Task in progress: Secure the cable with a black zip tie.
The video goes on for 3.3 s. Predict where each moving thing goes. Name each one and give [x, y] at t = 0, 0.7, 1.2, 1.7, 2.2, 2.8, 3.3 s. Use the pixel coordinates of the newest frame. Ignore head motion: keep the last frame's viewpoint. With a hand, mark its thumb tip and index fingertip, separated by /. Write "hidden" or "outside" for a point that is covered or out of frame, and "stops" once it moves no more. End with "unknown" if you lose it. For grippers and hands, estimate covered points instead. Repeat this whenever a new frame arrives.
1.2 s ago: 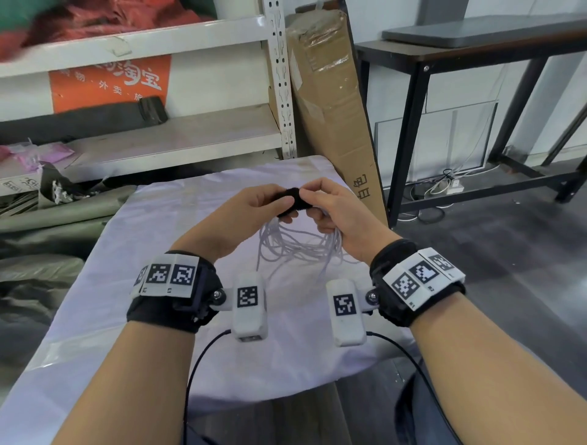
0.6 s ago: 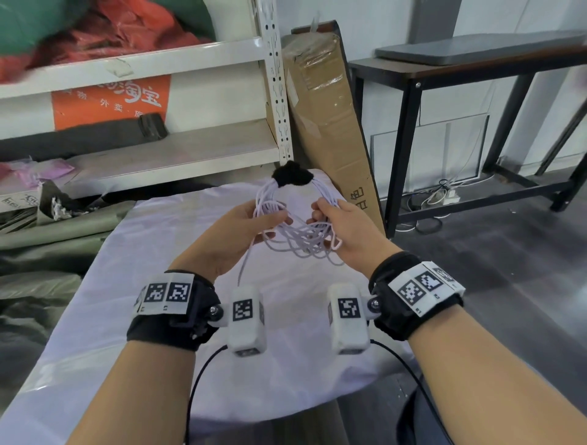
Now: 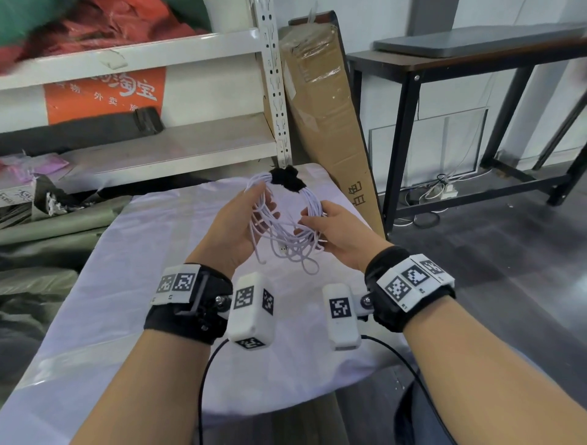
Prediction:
coiled white cable with black tie: [285, 217] [275, 222] [287, 221] [293, 209] [296, 217] [274, 213] [249, 203]
left hand: [262, 185]/[275, 190] [256, 184]/[261, 188] [269, 182]/[273, 182] [271, 202]/[277, 211] [271, 204]/[277, 212] [246, 208]/[250, 215] [170, 221]/[176, 217]
right hand: [303, 220]/[299, 215] [277, 211]/[285, 187] [286, 227]/[285, 227] [297, 206]/[301, 212] [314, 216]/[310, 220] [286, 219]/[293, 198] [253, 203]/[266, 184]

